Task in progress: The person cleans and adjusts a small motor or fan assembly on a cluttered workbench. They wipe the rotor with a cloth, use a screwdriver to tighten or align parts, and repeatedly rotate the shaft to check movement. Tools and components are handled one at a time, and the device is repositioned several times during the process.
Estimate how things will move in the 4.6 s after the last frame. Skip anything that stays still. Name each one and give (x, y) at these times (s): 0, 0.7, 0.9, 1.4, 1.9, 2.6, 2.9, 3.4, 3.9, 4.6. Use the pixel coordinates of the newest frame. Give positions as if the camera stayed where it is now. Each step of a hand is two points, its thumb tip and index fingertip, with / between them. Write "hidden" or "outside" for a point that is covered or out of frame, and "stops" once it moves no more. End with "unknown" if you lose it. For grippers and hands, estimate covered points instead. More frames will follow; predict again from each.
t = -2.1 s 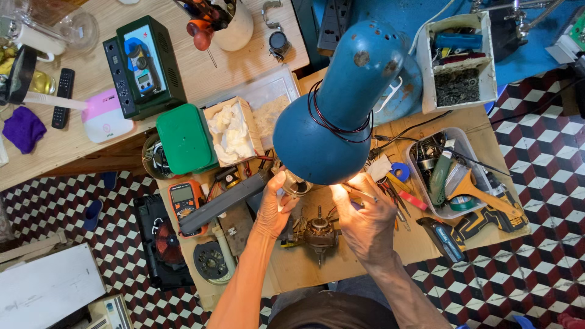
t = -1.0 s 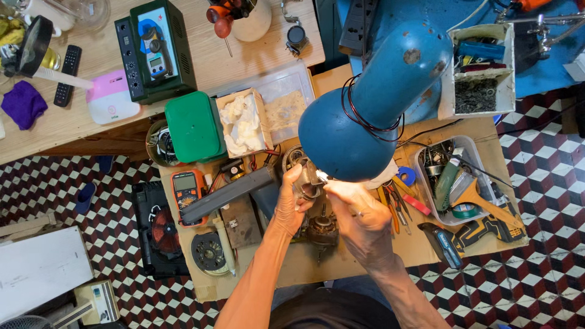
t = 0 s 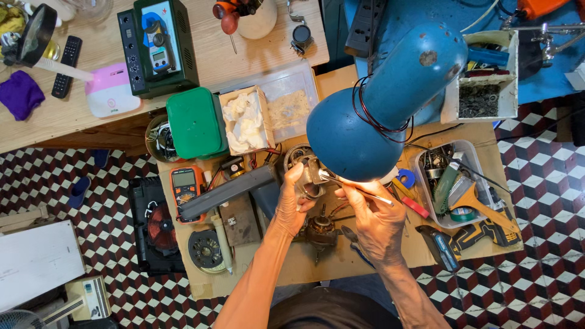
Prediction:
round metal motor end housing: (310, 181) (290, 174) (292, 174) (297, 174) stops
long metal tweezers: (364, 190) (382, 186) (373, 186) (375, 195) (358, 207) (335, 278) (310, 291) (308, 263) (304, 262) (294, 255)
twisted white tissue strip: (324, 174) (337, 176) (347, 180) (353, 191) (323, 204) (272, 225) (262, 241) (269, 265) (256, 269) (266, 267)
left hand: (299, 163)/(312, 172) (289, 168)/(279, 169) (295, 171)/(281, 166) (292, 184)/(281, 168) (309, 218)/(317, 213) (262, 232)/(269, 219) (257, 245)/(265, 233) (250, 267)/(261, 253) (257, 272)/(267, 264) (255, 266)/(269, 256)
right hand: (350, 189)/(344, 178) (388, 182)/(387, 178) (388, 183)/(388, 181) (377, 187)/(379, 188) (378, 206)/(375, 203) (359, 303)/(350, 279) (310, 316)/(303, 272) (285, 269)/(288, 262) (285, 271)/(287, 258) (279, 270)/(282, 263)

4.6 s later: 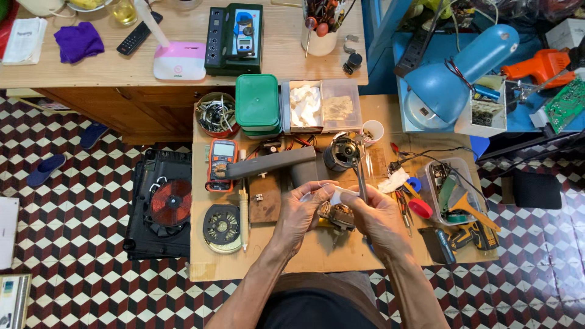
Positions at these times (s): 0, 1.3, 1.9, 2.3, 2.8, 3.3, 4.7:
long metal tweezers: (361, 183) (364, 182) (356, 196) (358, 197) (377, 204) (392, 199) (392, 184)
twisted white tissue strip: (333, 196) (336, 178) (324, 171) (317, 168) (310, 164) (322, 187) (374, 174)
small white tissue wad: hidden hidden (341, 176) (346, 181) (368, 191) (383, 188) (382, 171)
left hand: (329, 189)/(334, 188) (333, 178)/(336, 169) (332, 178)/(337, 171) (341, 180)/(344, 173) (312, 143)/(325, 151) (319, 185)/(309, 178) (345, 165)/(321, 152)
right hand: (347, 195)/(344, 196) (368, 193)/(363, 182) (351, 204)/(357, 185) (357, 205)/(360, 198) (376, 214)/(372, 215) (393, 205)/(390, 205) (400, 196)/(391, 200)

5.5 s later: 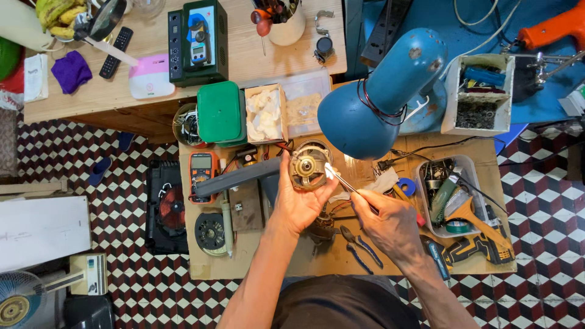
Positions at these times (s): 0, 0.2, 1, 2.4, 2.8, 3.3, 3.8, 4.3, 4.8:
round metal motor end housing: (308, 167) (308, 169) (313, 174) (310, 178) (311, 176) (314, 176) (305, 168) (299, 172) (296, 166)
long metal tweezers: (352, 190) (345, 185) (331, 185) (320, 186) (316, 181) (322, 182) (325, 192) (336, 187) (352, 187)
small white tissue wad: (330, 171) (321, 169) (314, 172) (309, 175) (311, 176) (313, 178) (315, 180) (327, 174) (344, 172)
left hand: (284, 154)/(318, 157) (284, 156)/(321, 159) (293, 159)/(318, 165) (295, 165)/(317, 170) (296, 162)/(312, 170) (303, 163)/(319, 166) (289, 156)/(305, 162) (273, 163)/(315, 166) (275, 154)/(296, 164)
right hand: (354, 200)/(354, 192) (349, 192)/(348, 188) (341, 194)/(350, 202) (332, 192)/(327, 202) (331, 197)/(333, 188) (330, 188)/(330, 198) (335, 199)/(329, 209) (347, 198)/(340, 204) (361, 200)/(351, 208)

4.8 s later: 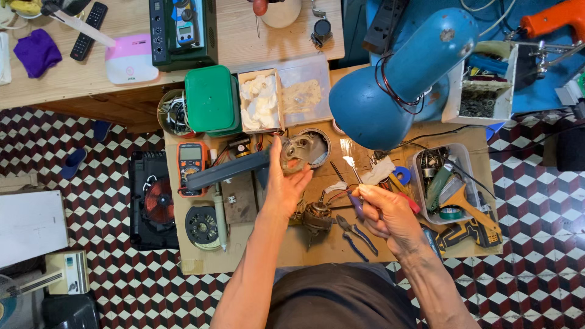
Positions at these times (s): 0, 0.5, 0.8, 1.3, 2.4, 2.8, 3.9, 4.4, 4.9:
round metal motor end housing: (294, 154) (306, 142) (313, 142) stops
long metal tweezers: (357, 176) (362, 183) (352, 193) (352, 225) (358, 176) (357, 181) (355, 173) (354, 165) (354, 165)
small white tissue wad: (349, 161) (353, 169) (345, 178) (347, 211) (349, 167) (348, 172) (344, 163) (336, 156) (336, 156)
electric motor with copper windings and shaft: (317, 217) (317, 217) (317, 217) (307, 217) (307, 231) (311, 225) (303, 222) stops
left hand: (275, 142)/(295, 152) (320, 134)/(293, 148) (311, 181)/(310, 175) (328, 233)/(298, 208) (323, 245)/(297, 220) (325, 235)/(299, 211) (291, 248)/(296, 236) (302, 243)/(323, 240) (309, 229)/(325, 223)
right hand: (366, 189)/(356, 198) (371, 197)/(360, 203) (361, 203)/(351, 210) (356, 239)/(348, 242) (361, 183)/(361, 188) (359, 186)/(361, 191) (356, 180)/(361, 178) (340, 198)/(343, 189) (314, 211)/(319, 200)

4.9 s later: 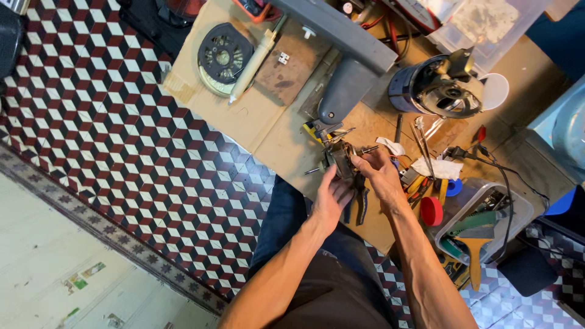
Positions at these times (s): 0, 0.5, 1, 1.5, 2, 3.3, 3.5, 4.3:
crumpled white cloth: (437, 168) (437, 168) (437, 168) (436, 174) (453, 167) (317, 172) (310, 177) (313, 183)
left hand: (331, 168)/(341, 172) (324, 176)/(319, 166) (317, 181)/(317, 175) (310, 181)/(307, 177) (311, 178)/(308, 172) (318, 200)/(319, 190) (366, 145)/(367, 135) (373, 145)/(364, 142)
right hand: (356, 159)/(361, 151) (381, 174)/(385, 166) (397, 156)/(406, 160) (450, 177)/(454, 171) (468, 173)/(471, 177) (324, 178)/(318, 173) (323, 181)/(316, 173) (333, 188)/(322, 186)

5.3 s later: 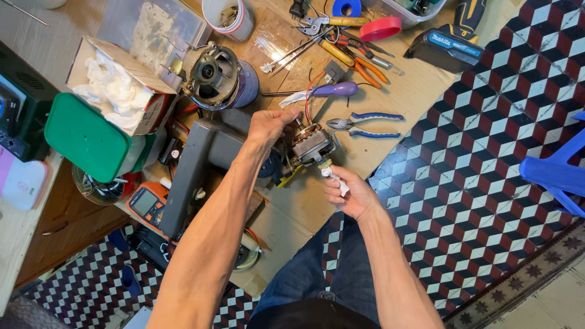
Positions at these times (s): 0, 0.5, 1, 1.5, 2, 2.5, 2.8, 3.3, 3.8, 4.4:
crumpled white cloth: (337, 182) (327, 185) (331, 183) (326, 179) (323, 185) (335, 182) (325, 188) (325, 180) (331, 182) (323, 180)
right hand: (332, 165)/(330, 174) (327, 168)/(323, 179) (330, 167)/(329, 177) (329, 176)/(335, 168) (326, 173)/(324, 169) (332, 171)/(330, 176) (330, 177)/(329, 172) (326, 179)/(331, 172) (333, 173)/(333, 174) (325, 173)/(329, 173)

